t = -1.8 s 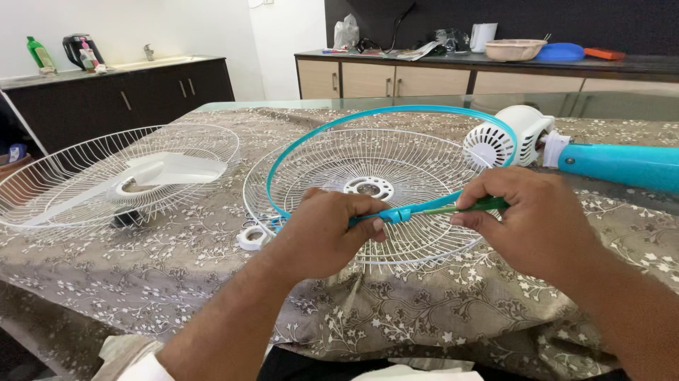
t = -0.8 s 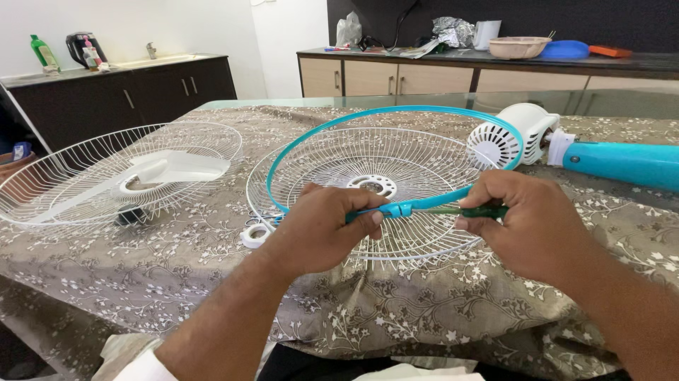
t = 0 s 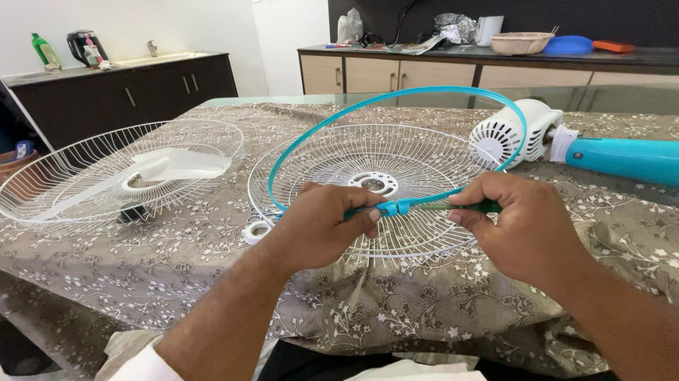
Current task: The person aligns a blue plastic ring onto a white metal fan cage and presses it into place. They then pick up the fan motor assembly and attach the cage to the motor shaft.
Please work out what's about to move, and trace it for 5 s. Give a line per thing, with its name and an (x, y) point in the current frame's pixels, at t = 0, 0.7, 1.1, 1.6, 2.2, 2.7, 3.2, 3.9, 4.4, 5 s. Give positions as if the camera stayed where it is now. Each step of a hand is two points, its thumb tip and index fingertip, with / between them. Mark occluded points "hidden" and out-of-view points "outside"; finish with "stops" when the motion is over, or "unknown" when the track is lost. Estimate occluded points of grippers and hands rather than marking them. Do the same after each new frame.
left hand: (381, 211)/(387, 208) (377, 215)/(384, 210) (378, 212)/(382, 211) (382, 213)/(386, 211) (382, 218)/(384, 216) (383, 221)/(387, 217) (382, 215)/(391, 212) (382, 221)/(384, 221) (384, 219)/(388, 215) (383, 223)/(386, 214)

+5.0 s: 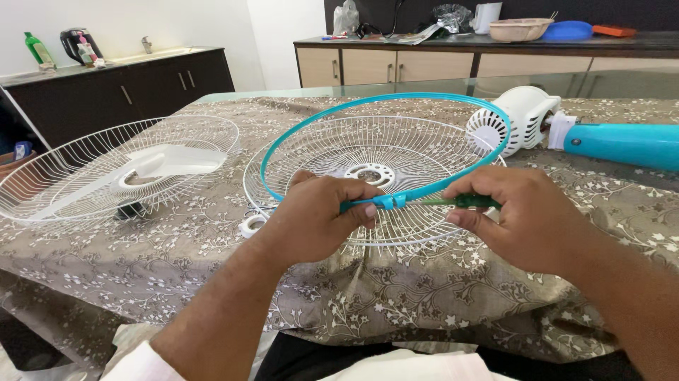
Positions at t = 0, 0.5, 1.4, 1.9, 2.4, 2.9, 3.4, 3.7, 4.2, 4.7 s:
blue plastic ring: (385, 150) (380, 154) (367, 167) (364, 168) (367, 168) (367, 169) (365, 166) (375, 174) (373, 187) (374, 186)
green screwdriver: (456, 200) (464, 195) (445, 201) (383, 193) (203, 206) (224, 205) stops
left hand: (376, 215)/(380, 207) (388, 226)/(379, 219) (370, 225)/(365, 210) (368, 199)/(365, 210) (203, 211)/(208, 212) (226, 193)/(224, 178) (320, 213)/(312, 215) (309, 190)/(289, 222) (290, 209)/(279, 230) (284, 198)/(272, 221)
right hand: (444, 220)/(446, 198) (444, 208)/(450, 170) (431, 214)/(429, 192) (391, 224)/(400, 179) (432, 203)/(450, 201) (422, 209)/(438, 185) (426, 197)/(453, 209) (460, 191)/(483, 210) (461, 214)/(484, 214) (488, 206)/(510, 184)

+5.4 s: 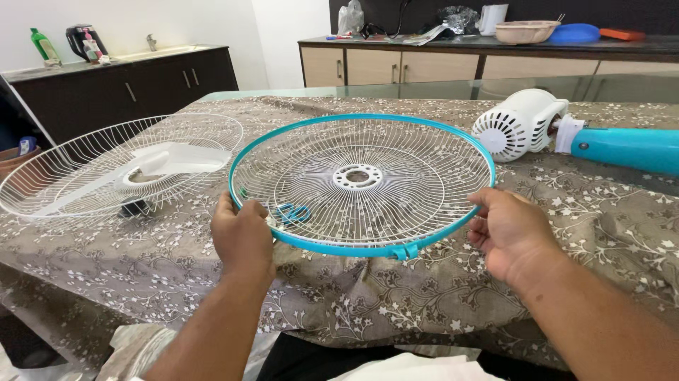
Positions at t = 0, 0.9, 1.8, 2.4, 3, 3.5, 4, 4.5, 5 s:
left hand: (259, 209)/(256, 195) (237, 197)/(224, 180) (241, 206)/(226, 190) (249, 201)/(231, 190) (251, 204)/(226, 185) (247, 204)/(230, 186) (245, 204)/(227, 185) (242, 203)/(227, 188) (231, 194)/(229, 188)
right hand: (473, 196)/(477, 199) (488, 174)/(485, 168) (477, 191)/(477, 164) (471, 200)/(464, 180) (475, 201)/(469, 168) (479, 185)/(489, 168) (480, 184)/(485, 173) (487, 181)/(498, 166) (490, 171)/(492, 169)

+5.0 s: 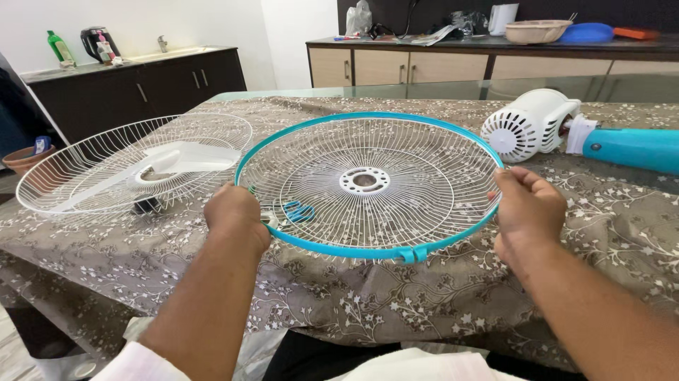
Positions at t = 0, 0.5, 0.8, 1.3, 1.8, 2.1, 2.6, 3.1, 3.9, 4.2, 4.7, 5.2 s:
blue plastic ring: (369, 184) (394, 198) (414, 213) (426, 217) (426, 215) (427, 212) (428, 220) (435, 238) (441, 253) (440, 249) (443, 260) (446, 273)
white wire fan cage with perforated hub: (364, 181) (383, 188) (399, 194) (408, 198) (407, 198) (407, 194) (408, 200) (410, 212) (411, 221) (411, 219) (411, 226) (411, 232)
left hand: (240, 192)/(238, 186) (252, 190)/(261, 190) (272, 200)/(274, 183) (276, 201)/(265, 189) (274, 177)/(276, 167) (279, 167)/(283, 154) (286, 164)/(290, 154) (294, 158)/(296, 170) (301, 159)/(308, 168) (303, 158)/(315, 149) (319, 147)/(316, 164) (326, 157)/(315, 163)
right hand: (500, 169)/(502, 168) (528, 175)/(522, 182) (561, 188)/(554, 192) (578, 191)/(574, 181) (579, 183)/(573, 182) (567, 160)/(548, 164) (561, 166)/(538, 167) (544, 161)/(530, 168) (521, 156)/(517, 163) (512, 156)/(501, 165) (498, 148)/(497, 160) (488, 148)/(497, 169)

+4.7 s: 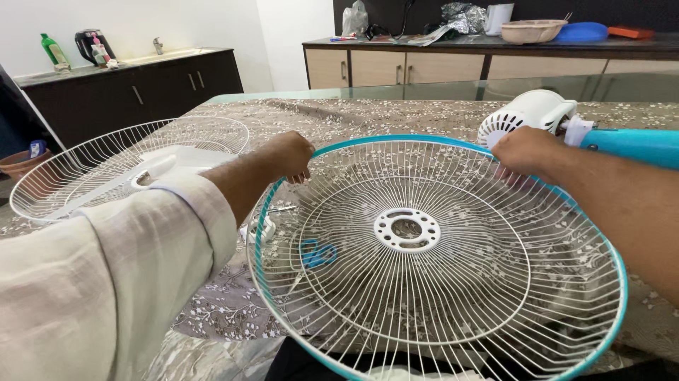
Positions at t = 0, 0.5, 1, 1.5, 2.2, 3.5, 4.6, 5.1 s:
blue plastic ring: (439, 262) (442, 275) (447, 278) (445, 280) (452, 276) (461, 276) (472, 271) (476, 268)
white wire fan cage with perforated hub: (406, 229) (407, 235) (416, 237) (415, 239) (420, 238) (425, 241) (423, 231) (426, 230)
left hand: (313, 150)/(310, 168) (320, 160)/(309, 166) (319, 165)/(330, 165) (326, 156)/(319, 166) (339, 157)/(321, 169) (297, 176)/(296, 198) (286, 173)/(288, 184) (279, 307)/(269, 303)
right hand: (492, 149)/(491, 161) (482, 150)/(491, 170) (480, 157)/(467, 153) (475, 159)/(465, 156) (473, 147)/(469, 158) (535, 174)/(552, 198) (552, 179)/(551, 198) (555, 183)/(556, 207)

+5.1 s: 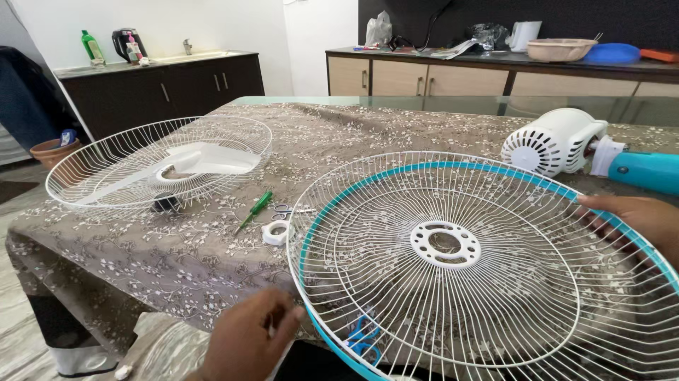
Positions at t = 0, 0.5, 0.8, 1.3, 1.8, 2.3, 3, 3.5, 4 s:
blue plastic ring: (494, 286) (493, 287) (493, 281) (485, 279) (492, 277) (496, 271) (468, 274) (463, 263) (455, 265)
white wire fan cage with perforated hub: (445, 243) (444, 246) (445, 242) (440, 240) (446, 244) (449, 235) (440, 241) (438, 232) (435, 232)
blue-handled scissors: (361, 340) (352, 339) (232, 277) (267, 191) (278, 193) stops
left hand: (298, 307)/(288, 303) (329, 342)/(329, 330) (226, 286)/(222, 288) (267, 199)/(255, 196) (300, 192)/(303, 227) (306, 169)/(324, 212) (299, 189)/(295, 203) (306, 179)/(306, 198) (308, 180)/(307, 196)
right hand: (584, 205)/(583, 230) (584, 203)/(580, 224) (586, 205)/(576, 227) (586, 198)/(579, 214) (597, 205)/(585, 214) (595, 200)/(581, 209) (595, 194)/(576, 198) (579, 190)/(567, 185) (575, 191)/(558, 192)

